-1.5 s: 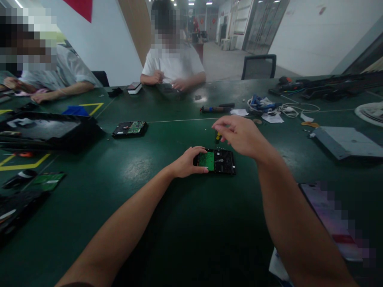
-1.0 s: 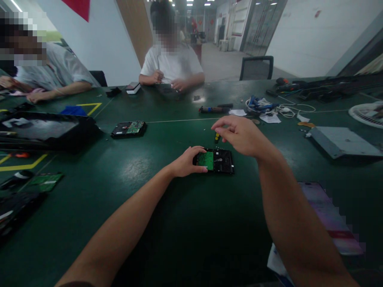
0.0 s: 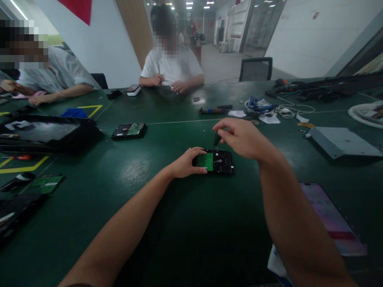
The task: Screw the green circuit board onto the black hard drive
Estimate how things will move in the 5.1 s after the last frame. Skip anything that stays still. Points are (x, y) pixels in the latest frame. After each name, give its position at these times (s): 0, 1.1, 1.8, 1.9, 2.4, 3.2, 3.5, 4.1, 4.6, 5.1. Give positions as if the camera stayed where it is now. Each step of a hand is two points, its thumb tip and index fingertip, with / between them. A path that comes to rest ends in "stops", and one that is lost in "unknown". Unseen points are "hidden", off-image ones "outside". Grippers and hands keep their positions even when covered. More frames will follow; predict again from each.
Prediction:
right hand: (221, 131)/(213, 131) (214, 132)/(217, 131) (215, 132)/(213, 130) (214, 132)/(215, 132) (215, 130)/(209, 130) (213, 129)/(214, 132) (211, 129)/(210, 135) (212, 128)/(211, 133) (212, 130)/(215, 132) (214, 126)/(208, 128)

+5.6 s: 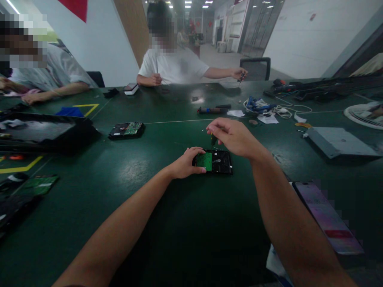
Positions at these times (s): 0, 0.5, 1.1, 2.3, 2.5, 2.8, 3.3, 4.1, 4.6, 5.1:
right hand: (210, 128)/(208, 132) (212, 128)/(215, 129) (211, 127)/(212, 128) (214, 123)/(209, 126) (212, 127)/(215, 130) (212, 123)/(211, 130) (212, 127)/(215, 130) (212, 124)/(214, 130) stops

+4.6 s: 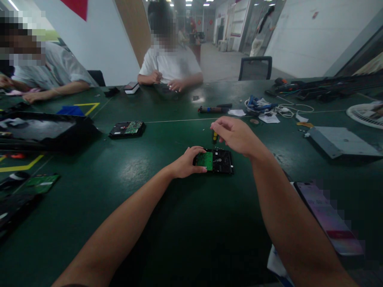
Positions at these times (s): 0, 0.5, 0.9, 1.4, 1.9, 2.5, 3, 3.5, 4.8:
right hand: (212, 124)/(213, 131) (215, 120)/(213, 129) (212, 124)/(210, 131) (211, 120)/(205, 130) (214, 117)/(211, 130) (213, 119)/(212, 129) (210, 120)/(210, 131) (219, 114)/(209, 128) (210, 122)/(211, 129)

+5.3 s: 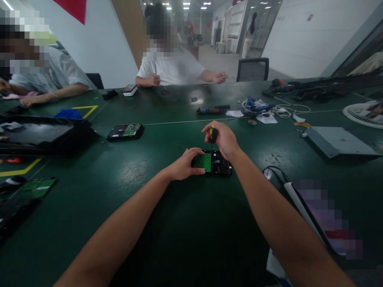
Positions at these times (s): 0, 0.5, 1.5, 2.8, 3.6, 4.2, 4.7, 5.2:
right hand: (214, 118)/(204, 131) (209, 122)/(207, 128) (206, 124)/(207, 132) (207, 125)/(207, 132) (207, 125)/(206, 134) (209, 123)/(209, 130) (214, 120)/(211, 128) (214, 120)/(213, 125)

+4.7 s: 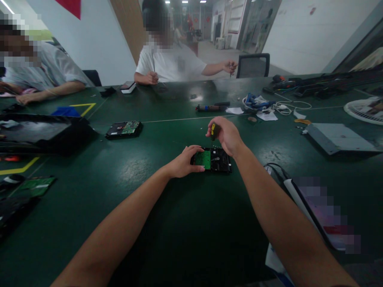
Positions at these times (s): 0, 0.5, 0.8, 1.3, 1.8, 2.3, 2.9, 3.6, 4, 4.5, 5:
right hand: (214, 117)/(211, 125) (214, 117)/(212, 122) (218, 112)/(212, 124) (215, 117)/(212, 124) (218, 115)/(213, 124) (222, 112)/(211, 124) (217, 116)/(212, 123) (221, 112)/(212, 124) (215, 115)/(213, 124) (214, 118)/(213, 123) (214, 118)/(210, 124)

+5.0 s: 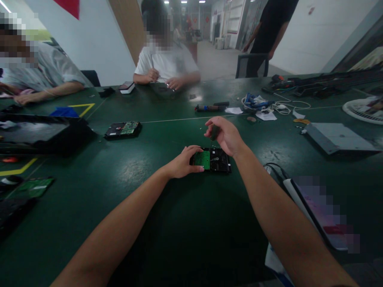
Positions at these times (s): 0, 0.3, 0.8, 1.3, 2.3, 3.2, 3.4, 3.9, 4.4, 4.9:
right hand: (213, 118)/(209, 124) (219, 111)/(211, 126) (214, 117)/(212, 124) (212, 120)/(211, 123) (216, 114)/(209, 126) (211, 120)/(210, 127) (214, 117)/(210, 126) (210, 121)/(210, 127) stops

